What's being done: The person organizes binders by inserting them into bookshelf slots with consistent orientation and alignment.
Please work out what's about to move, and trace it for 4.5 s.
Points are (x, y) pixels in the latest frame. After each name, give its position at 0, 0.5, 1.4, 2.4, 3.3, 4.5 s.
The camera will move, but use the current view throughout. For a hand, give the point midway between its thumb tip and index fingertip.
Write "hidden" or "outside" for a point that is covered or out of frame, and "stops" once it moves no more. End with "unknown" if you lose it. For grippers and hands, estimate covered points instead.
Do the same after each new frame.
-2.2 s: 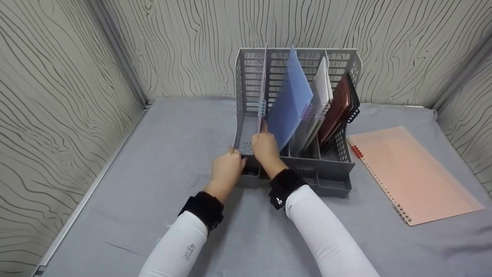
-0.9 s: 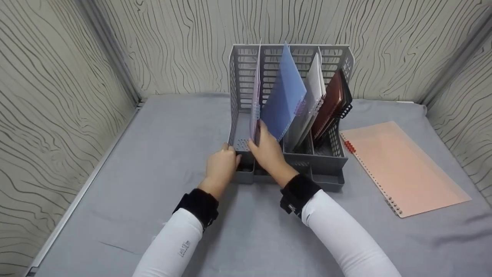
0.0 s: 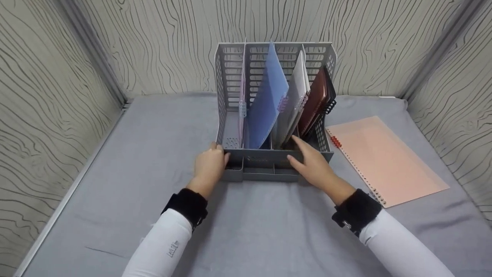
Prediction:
peach binder with red rings: (384, 160) (384, 160) (384, 160) (387, 154) (397, 140) (371, 125)
right hand: (296, 153) (332, 150) (366, 168) (367, 167) (393, 151) (380, 136)

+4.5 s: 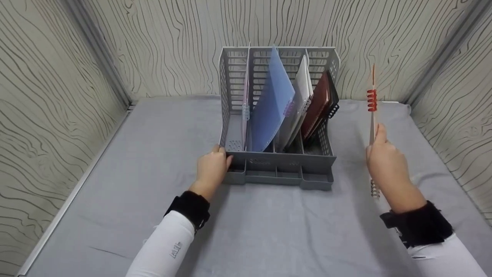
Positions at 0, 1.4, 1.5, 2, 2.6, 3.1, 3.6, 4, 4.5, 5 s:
peach binder with red rings: (374, 129) (365, 119) (365, 119) (360, 115) (340, 115) (319, 113) (299, 113) (279, 117) (255, 113) (233, 100)
right hand: (382, 140) (379, 145) (380, 146) (375, 159) (356, 167) (334, 167) (317, 162) (303, 163) (283, 158) (258, 143)

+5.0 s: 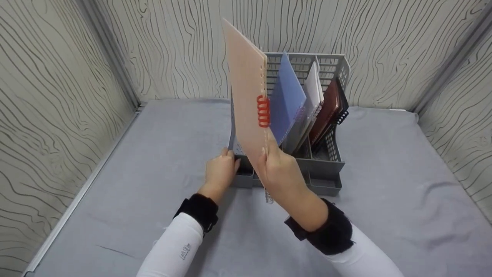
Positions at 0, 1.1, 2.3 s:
peach binder with red rings: (248, 104) (228, 75) (238, 87)
right hand: (269, 147) (243, 120) (244, 125)

